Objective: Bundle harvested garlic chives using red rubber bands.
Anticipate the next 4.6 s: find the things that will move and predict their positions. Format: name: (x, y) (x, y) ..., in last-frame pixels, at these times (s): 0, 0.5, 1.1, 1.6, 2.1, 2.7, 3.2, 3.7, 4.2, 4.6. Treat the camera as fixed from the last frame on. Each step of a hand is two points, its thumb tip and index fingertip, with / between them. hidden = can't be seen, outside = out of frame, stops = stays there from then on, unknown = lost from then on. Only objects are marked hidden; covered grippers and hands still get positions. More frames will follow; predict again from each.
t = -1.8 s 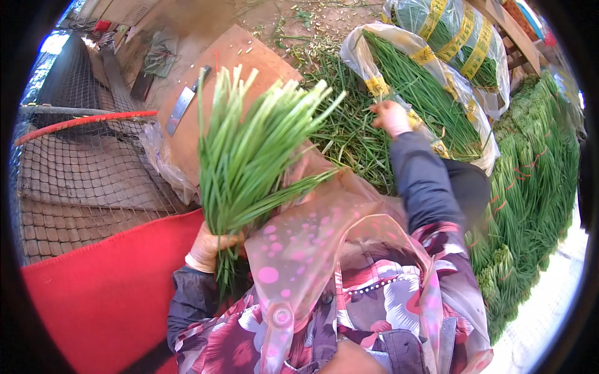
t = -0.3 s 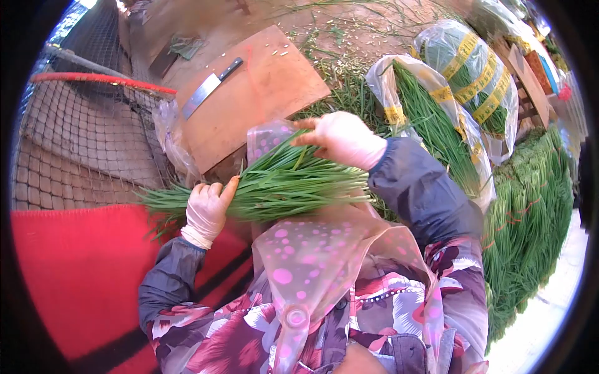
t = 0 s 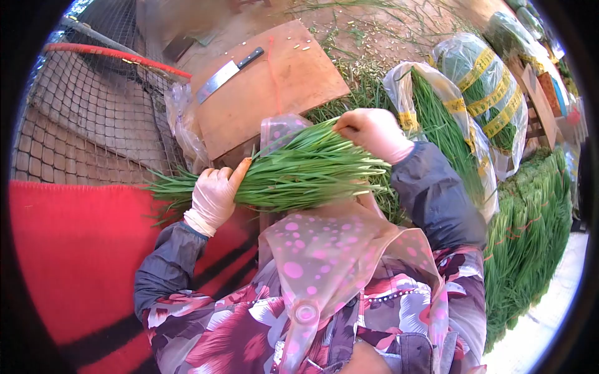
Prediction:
bunch of garlic chives: (281, 176) (269, 179) (290, 176) (259, 167) (261, 152) (176, 26) (202, 29) (252, 82) (267, 81) (267, 81)
left hand: (230, 191)/(247, 155) (235, 193)/(249, 154) (236, 183)/(254, 161) (196, 170)/(183, 137) (286, 191)/(284, 162) (181, 28)/(174, 16) (204, 32)/(201, 30) (240, 78)/(243, 78) (227, 100)/(213, 88) (288, 54)/(291, 36)
right hand: (351, 126)/(348, 121) (301, 174)/(292, 161) (398, 116)/(409, 80) (311, 216)/(318, 146) (307, 211)/(311, 149) (201, 74)/(196, 20) (203, 69)/(209, 36) (284, 83)/(266, 57) (295, 75)/(278, 48) (440, 145)/(447, 134)

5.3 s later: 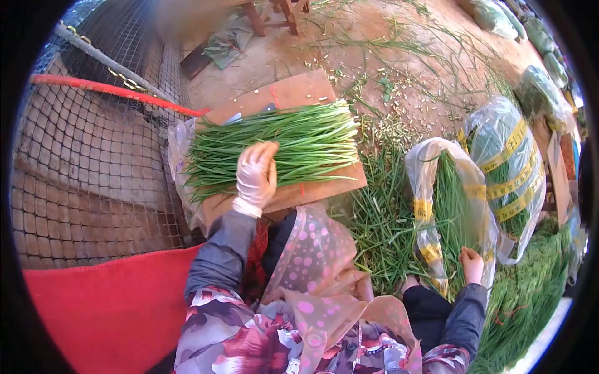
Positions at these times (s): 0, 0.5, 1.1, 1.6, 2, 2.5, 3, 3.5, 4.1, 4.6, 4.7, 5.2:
bunch of garlic chives: hidden hidden hidden hidden hidden hidden hidden hidden hidden hidden (450, 250) (483, 238)
left hand: (270, 159)/(276, 144) (280, 138)/(272, 134) (202, 136)/(200, 135) (403, 260)/(431, 251) (431, 260)/(449, 256) (422, 266)/(423, 268) (415, 266)/(415, 267) (417, 266)/(418, 265) (418, 264)/(419, 263) (415, 265)/(417, 264) stops
right hand: (461, 251)/(462, 247) (307, 126)/(301, 106) (316, 130)/(318, 103) (475, 278)/(482, 270) (447, 294)/(470, 280) (443, 296)/(465, 283) (437, 299)/(458, 284) (436, 300)/(453, 287) (433, 294)/(448, 284) (434, 295)/(450, 283) (441, 295)/(452, 283) (472, 283)/(474, 279)

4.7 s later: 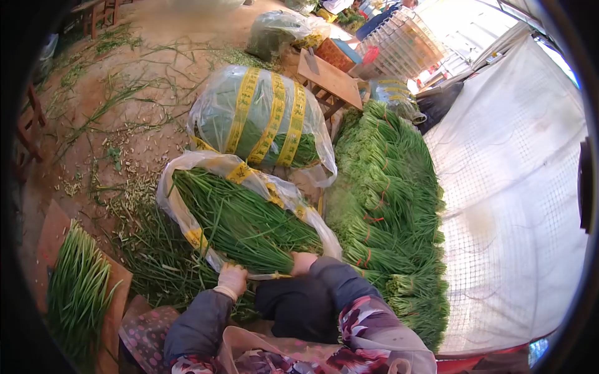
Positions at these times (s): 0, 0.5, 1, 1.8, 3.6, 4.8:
bunch of garlic chives: (257, 238) (276, 201) (260, 225) (243, 233) (169, 317) outside
left hand: (244, 281)/(245, 277) (243, 284)/(246, 278) (271, 268)/(273, 263) (271, 278)/(273, 273) (192, 314)/(182, 294) outside/(223, 368)
right hand: (291, 274)/(292, 254) (306, 238)/(305, 232) (300, 266)/(304, 235) (284, 278)/(289, 258) (199, 353)/(175, 294) outside/(240, 372)

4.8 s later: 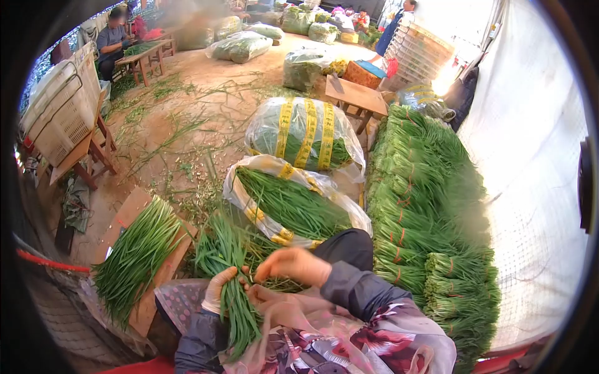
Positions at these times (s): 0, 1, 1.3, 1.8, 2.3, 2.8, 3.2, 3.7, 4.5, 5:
bunch of garlic chives: (229, 280) (241, 239) (237, 230) (214, 258) (201, 289) (197, 291) (204, 296) (207, 303) (209, 312) (212, 307)
left hand: (233, 267)/(245, 267) (231, 291)/(219, 256) (258, 281)/(252, 275) (219, 319)/(217, 299) (206, 343)/(202, 324) (198, 330)/(186, 316) (198, 335)/(188, 318) (181, 332)/(182, 306) (183, 345)/(183, 323) (190, 343)/(183, 326)
right hand: (270, 269)/(255, 268) (243, 239)/(227, 234) (233, 241)/(229, 232) (230, 227)/(238, 189) (271, 181)/(269, 182) (211, 271)/(208, 260) (250, 194)/(249, 201) (225, 227)/(224, 224) (259, 238)/(261, 234) (236, 238)/(234, 241)

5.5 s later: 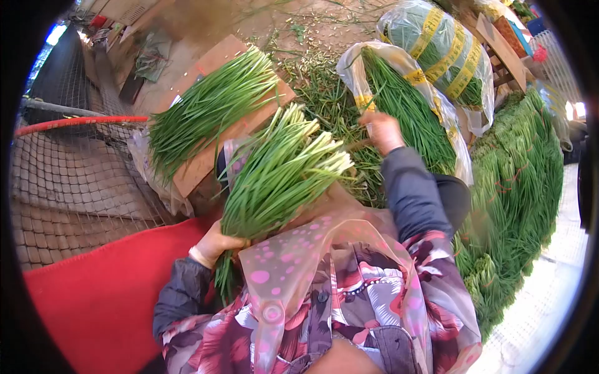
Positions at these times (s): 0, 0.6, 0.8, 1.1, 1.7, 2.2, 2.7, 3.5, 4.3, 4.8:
bunch of garlic chives: (270, 182) (258, 175) (258, 168) (261, 166) (263, 168) (265, 177) (257, 179) (260, 175) (265, 179) (265, 190)
left hand: (247, 242)/(250, 225) (245, 236)/(249, 216) (242, 231)/(250, 218) (249, 232)/(254, 219) (260, 236)/(262, 213) (254, 242)/(256, 212) (246, 241)/(248, 223) (251, 243)/(253, 218) (255, 242)/(251, 214) (247, 247)/(239, 216)
right hand: (372, 113)/(366, 117) (381, 95)/(371, 89) (352, 142)/(355, 131) (302, 162)/(303, 169) (305, 149)/(312, 165) (329, 165)/(329, 165) (302, 159)/(303, 151) (383, 128)/(384, 128) (308, 147)/(306, 101) (358, 132)/(363, 123)

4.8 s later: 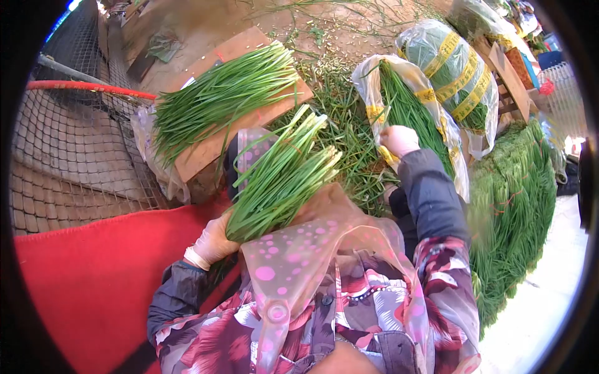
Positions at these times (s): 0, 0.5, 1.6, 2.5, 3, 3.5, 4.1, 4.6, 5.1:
bunch of garlic chives: (276, 182) (286, 180) (285, 195) (279, 196) (279, 189) (286, 189) (301, 180) (289, 164) (309, 172)
left hand: (251, 238)/(246, 206) (256, 240)/(249, 207) (254, 238)/(253, 205) (247, 237)/(244, 199) (251, 235)/(248, 201) (257, 241)/(252, 203) (265, 225)/(258, 189) (259, 220)/(254, 185) (266, 229)/(258, 194)
right hand: (371, 138)/(376, 131) (379, 106)/(370, 110) (319, 164)/(315, 155) (298, 151)/(296, 136) (347, 132)/(357, 129) (367, 155)/(360, 170) (542, 91)/(533, 79) (500, 7)/(492, 2) (365, 163)/(366, 148)

